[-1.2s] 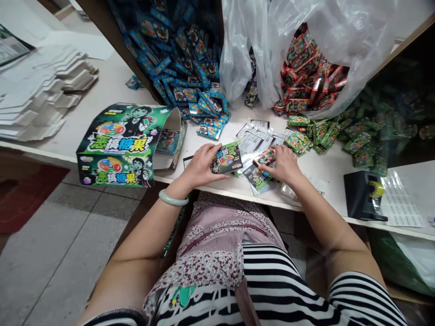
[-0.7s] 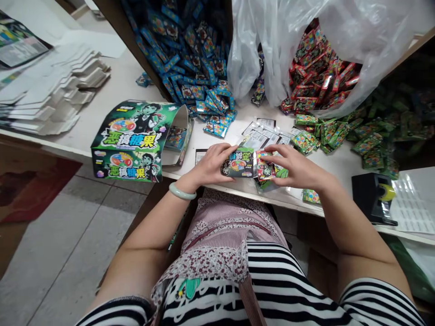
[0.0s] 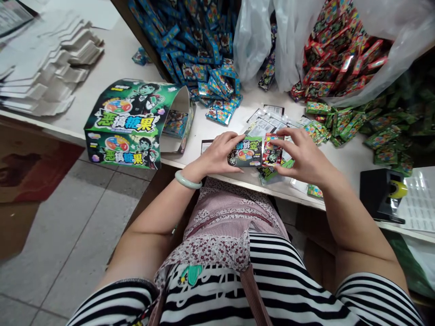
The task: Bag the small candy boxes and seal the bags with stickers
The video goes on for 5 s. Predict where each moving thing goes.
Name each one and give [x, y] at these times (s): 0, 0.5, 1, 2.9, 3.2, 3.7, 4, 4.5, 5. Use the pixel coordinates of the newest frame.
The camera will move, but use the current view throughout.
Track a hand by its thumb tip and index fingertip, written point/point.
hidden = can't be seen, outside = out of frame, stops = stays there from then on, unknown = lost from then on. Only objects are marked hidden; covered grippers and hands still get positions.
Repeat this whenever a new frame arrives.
green and black printed candy bag: [246, 151] [248, 156] [248, 149] [237, 138] [238, 138] [235, 138] [231, 141] [223, 142] [231, 146]
small red candy box: [272, 150] [270, 160] hidden hidden hidden hidden hidden hidden hidden
small purple candy box: hidden hidden hidden hidden [261, 113] [259, 120] [256, 124] [266, 118] [274, 144]
left hand: [243, 175]/[246, 135] [243, 177]/[249, 140] [247, 171]/[246, 133] [237, 156]/[231, 118] [238, 155]/[233, 122] [235, 158]/[231, 122] [232, 160]/[227, 125] [228, 161]/[220, 125] [233, 168]/[228, 131]
right hand: [275, 164]/[267, 143] [273, 173]/[263, 153] [266, 158]/[261, 145] unknown

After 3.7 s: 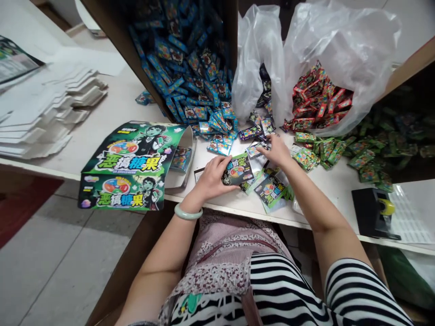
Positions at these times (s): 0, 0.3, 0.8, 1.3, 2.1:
green and black printed candy bag: [238, 169] [235, 173] [229, 174] [235, 178] [249, 190]
small purple candy box: [256, 149] [255, 152] [264, 149] [273, 171] [274, 191]
left hand: [239, 188]/[233, 156] [237, 191]/[231, 159] [233, 192]/[225, 160] [239, 199]/[232, 164] [246, 211]/[248, 175]
right hand: [258, 148]/[266, 138] [261, 150]/[260, 140] [258, 158]/[265, 147] [272, 182]/[271, 159] [276, 202]/[265, 179]

